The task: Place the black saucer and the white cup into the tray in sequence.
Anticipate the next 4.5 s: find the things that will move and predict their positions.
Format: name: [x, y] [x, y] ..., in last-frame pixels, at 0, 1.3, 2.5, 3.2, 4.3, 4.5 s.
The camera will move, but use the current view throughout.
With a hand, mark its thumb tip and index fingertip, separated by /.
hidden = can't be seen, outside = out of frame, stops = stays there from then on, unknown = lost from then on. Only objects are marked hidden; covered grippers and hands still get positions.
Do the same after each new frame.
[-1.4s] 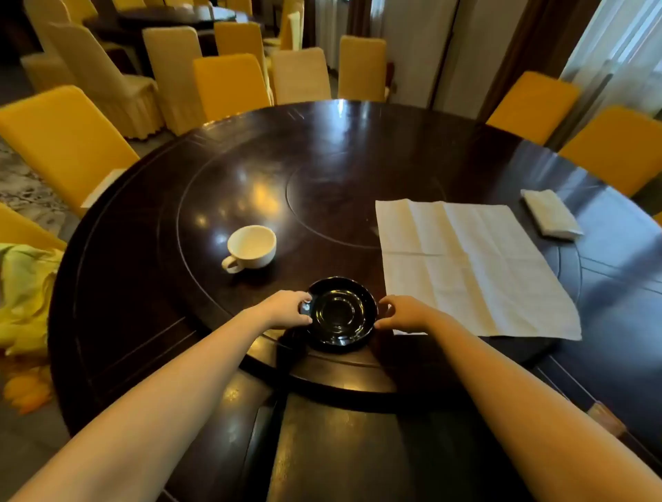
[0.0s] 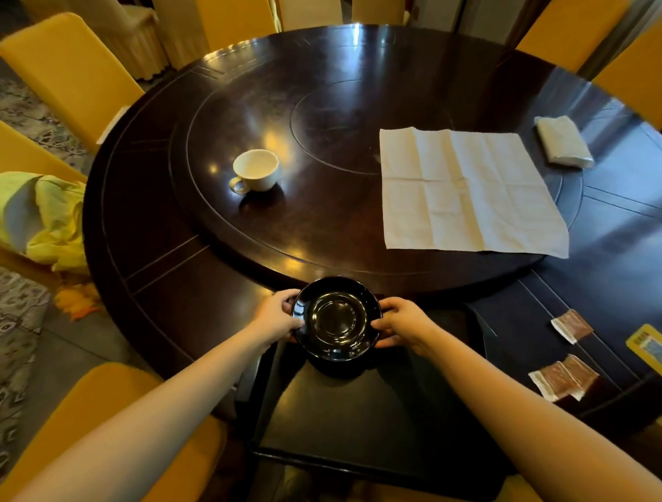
black saucer: [336, 318] [341, 353] stops
white cup: [255, 170] [255, 170] [255, 170] [261, 176] [325, 249] [334, 292]
left hand: [302, 324]/[302, 291] [280, 253]/[280, 236] [237, 158]/[234, 161] [245, 163]/[250, 169] [297, 235]/[304, 251] [303, 283]/[314, 294]
right hand: [373, 325]/[370, 307] [341, 246]/[338, 233] [275, 148]/[284, 159] [274, 164]/[273, 171] [343, 243]/[340, 244] [355, 289]/[349, 287]

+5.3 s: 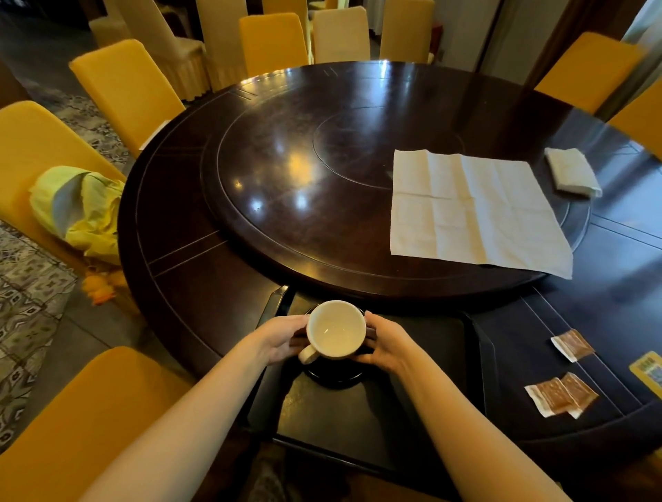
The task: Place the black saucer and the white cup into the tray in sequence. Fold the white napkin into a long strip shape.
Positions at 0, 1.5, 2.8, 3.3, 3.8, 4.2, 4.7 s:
white cup: [336, 330] [341, 315] stops
white cloth napkin: [472, 207] [467, 213] [436, 265] [429, 269] [428, 271] [428, 274] [433, 273]
left hand: [317, 319]/[324, 323] [420, 247]/[420, 249] [442, 233]/[441, 220] [410, 242]/[408, 222] [448, 230]/[460, 229] [436, 226]/[441, 227] [462, 206]/[462, 209]
right hand: [361, 317]/[359, 319] [451, 258]/[451, 257] [481, 283]/[477, 284] [463, 287]/[462, 290] [450, 264]/[458, 268] [455, 266]/[458, 273] [466, 235]/[474, 234]

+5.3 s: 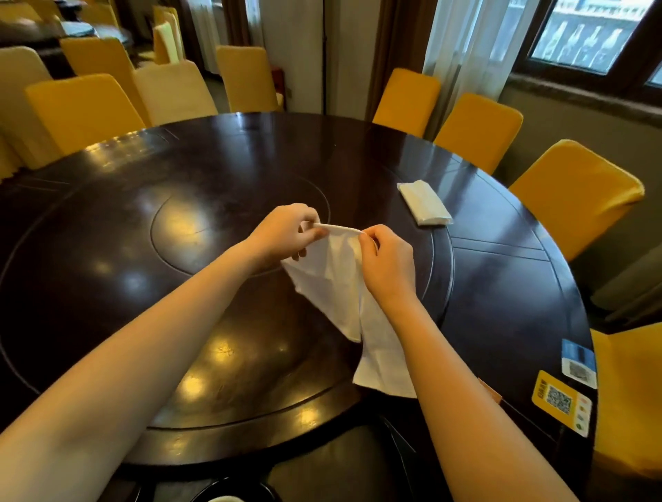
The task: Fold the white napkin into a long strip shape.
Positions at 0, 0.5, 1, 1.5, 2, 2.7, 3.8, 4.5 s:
white cloth napkin: [350, 290] [288, 233] [242, 278] [251, 340] [250, 342] [257, 341] [250, 340] [251, 338]
left hand: [324, 230]/[314, 237] [235, 185]/[230, 187] [185, 324]/[184, 316] [152, 406]/[161, 399] [184, 380]/[188, 363] [199, 306]/[201, 304] [160, 309]/[152, 316] [139, 316]/[141, 322]
right hand: [366, 231]/[357, 240] [365, 244]/[348, 248] [336, 291]/[321, 280] [366, 368]/[358, 362] [323, 341]/[321, 319] [326, 284]/[318, 279] [302, 286]/[295, 273] [218, 340]/[219, 310]

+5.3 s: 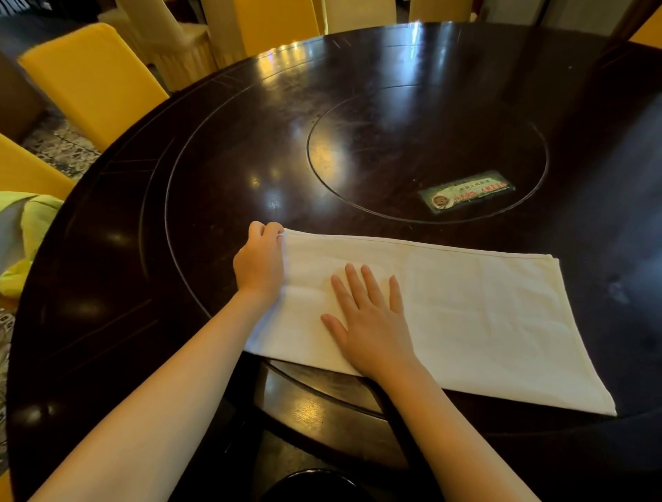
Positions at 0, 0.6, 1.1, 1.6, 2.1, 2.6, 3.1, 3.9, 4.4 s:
left hand: [275, 235]/[274, 235] [319, 273]/[315, 246] [308, 279]/[291, 249] [305, 277]/[291, 247] [381, 262]/[376, 235] [346, 265]/[322, 235] [315, 268]/[294, 238] [302, 364]/[297, 297] [227, 357]/[244, 351]
right hand: [324, 309]/[335, 269] [330, 307]/[337, 270] [442, 311]/[469, 278] [500, 320]/[531, 291] [391, 273]/[395, 245] [463, 275]/[474, 243] [487, 276]/[504, 245] [456, 378]/[464, 327] [532, 404]/[518, 383]

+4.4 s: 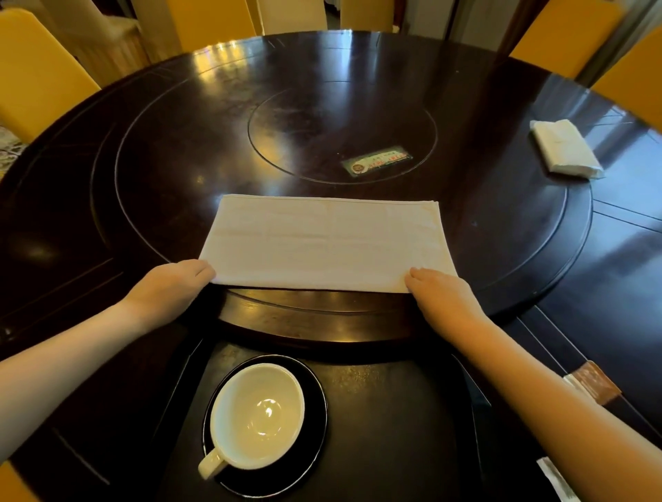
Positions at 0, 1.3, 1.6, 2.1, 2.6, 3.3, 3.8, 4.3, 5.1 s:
white cloth napkin: [328, 241] [327, 214] stops
left hand: [187, 290]/[201, 283] [219, 186]/[224, 191] [228, 187]/[227, 193] [228, 194]/[225, 195] [308, 196]/[307, 179] [304, 210]/[287, 188] [273, 209]/[250, 189] [260, 212]/[239, 191] [316, 208]/[316, 189]
right hand: [415, 292]/[407, 281] [443, 190]/[441, 199] [436, 192]/[436, 204] [432, 196]/[440, 204] [332, 198]/[334, 177] [337, 211]/[341, 191] [389, 210]/[398, 192] [388, 209]/[403, 190] [321, 214]/[322, 193]

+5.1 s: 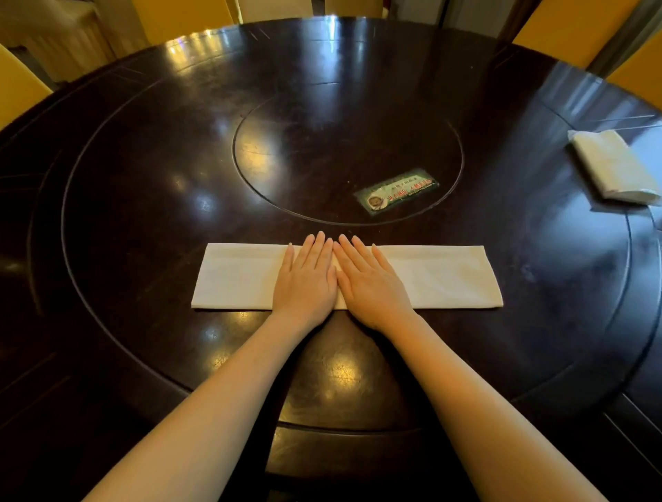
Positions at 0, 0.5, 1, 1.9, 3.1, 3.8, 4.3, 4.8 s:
white cloth napkin: [344, 276] [344, 276] [344, 276] [397, 278] hidden hidden hidden hidden
left hand: [331, 263]/[328, 235] [333, 268]/[323, 236] [375, 279]/[378, 245] [422, 200]/[425, 162] unknown
right hand: [338, 271]/[336, 241] [426, 265]/[429, 236] [505, 268]/[505, 258] [456, 211]/[451, 211] unknown

